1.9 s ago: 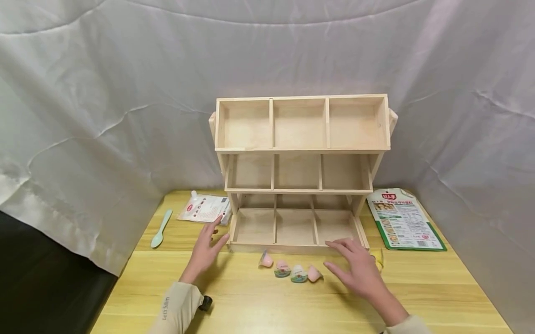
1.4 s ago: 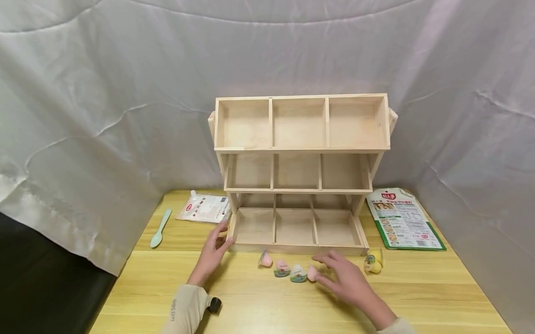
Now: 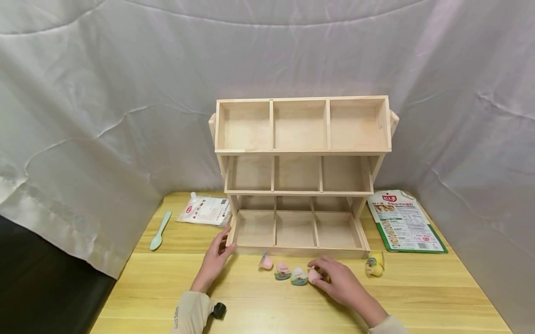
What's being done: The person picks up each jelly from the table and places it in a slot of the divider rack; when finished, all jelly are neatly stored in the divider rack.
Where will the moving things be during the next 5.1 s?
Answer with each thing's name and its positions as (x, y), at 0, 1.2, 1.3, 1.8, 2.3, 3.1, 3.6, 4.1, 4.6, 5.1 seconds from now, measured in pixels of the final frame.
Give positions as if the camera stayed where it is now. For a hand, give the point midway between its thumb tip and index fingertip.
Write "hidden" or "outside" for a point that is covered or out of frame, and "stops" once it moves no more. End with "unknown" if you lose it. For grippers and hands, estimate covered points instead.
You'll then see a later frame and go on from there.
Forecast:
pink jelly cup: (314, 276) (317, 276) (317, 276) (310, 262) (293, 244) (267, 227) (257, 223) (253, 221) (248, 222) (248, 223)
right hand: (310, 273) (314, 274) (315, 273) (308, 260) (291, 243) (266, 226) (254, 222) (252, 221) (246, 222) (245, 223)

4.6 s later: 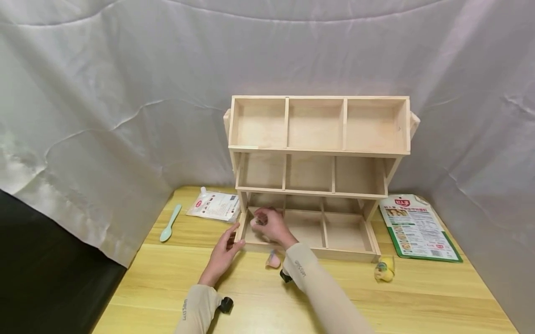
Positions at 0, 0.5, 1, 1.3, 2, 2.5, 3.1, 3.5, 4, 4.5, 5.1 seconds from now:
white jelly cup: (306, 277) (306, 277) (306, 277) (306, 277) (306, 277) (306, 277) (306, 276) (305, 275) (309, 266) (306, 256) (297, 247)
right hand: (255, 220) (254, 220) (254, 221) (253, 222) (273, 218) (299, 254) (303, 273) (303, 273) (307, 262) (303, 250) (294, 241)

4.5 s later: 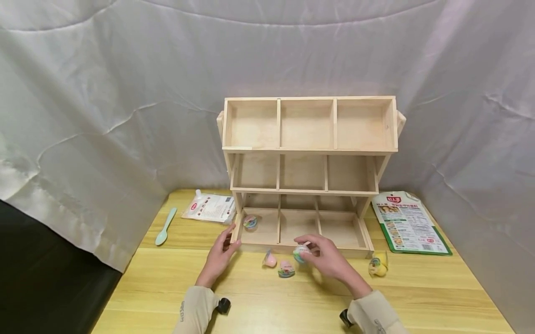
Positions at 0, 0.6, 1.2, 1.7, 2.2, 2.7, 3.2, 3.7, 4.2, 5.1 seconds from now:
white jelly cup: (301, 254) (293, 245) (286, 237) (276, 228) (269, 225) (268, 226) (265, 229) stops
right hand: (298, 248) (289, 240) (280, 237) (270, 228) (265, 226) (264, 227) (261, 230) (260, 232) (261, 231) (280, 246)

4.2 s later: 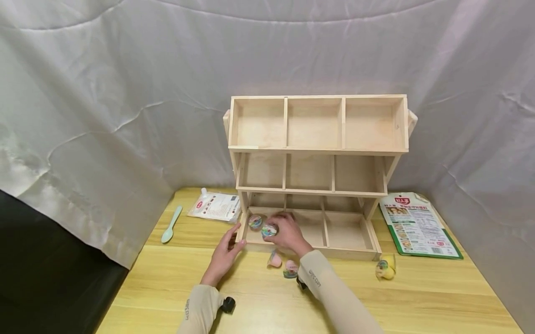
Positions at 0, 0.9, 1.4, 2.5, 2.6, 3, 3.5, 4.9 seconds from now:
pink jelly cup: (291, 269) (291, 269) (291, 270) (290, 265) (290, 264) (293, 251) (295, 240) (297, 224)
right hand: (266, 231) (286, 246) (286, 266) (290, 263) (290, 262) (293, 249) (295, 235) (294, 224)

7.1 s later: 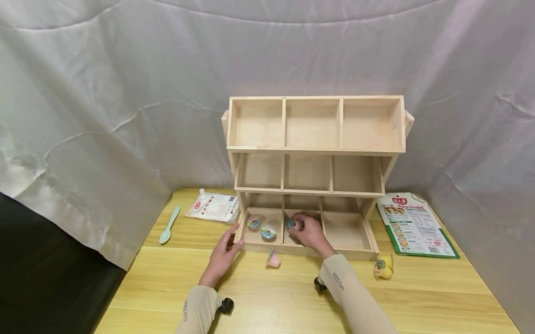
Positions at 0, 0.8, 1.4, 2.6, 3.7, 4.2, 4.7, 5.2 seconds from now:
pink jelly cup: (273, 261) (273, 261) (273, 261) (274, 262) (306, 233) (311, 230) stops
right hand: (291, 224) (293, 222) (275, 248) (269, 262) (299, 233) (306, 230) (307, 232) (307, 235)

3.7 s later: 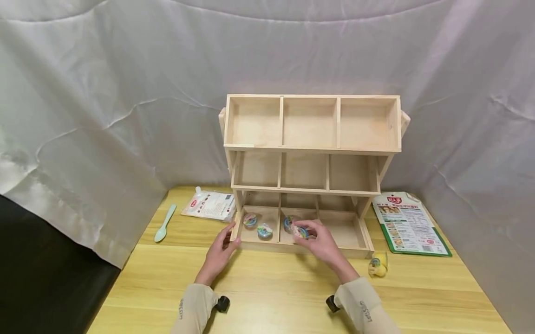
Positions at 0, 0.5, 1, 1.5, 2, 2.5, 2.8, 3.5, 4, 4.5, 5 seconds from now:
right hand: (296, 231) (302, 228) (303, 230) (303, 234) (302, 233) (305, 232) (324, 226) (379, 253) (377, 260) (374, 264) (372, 266)

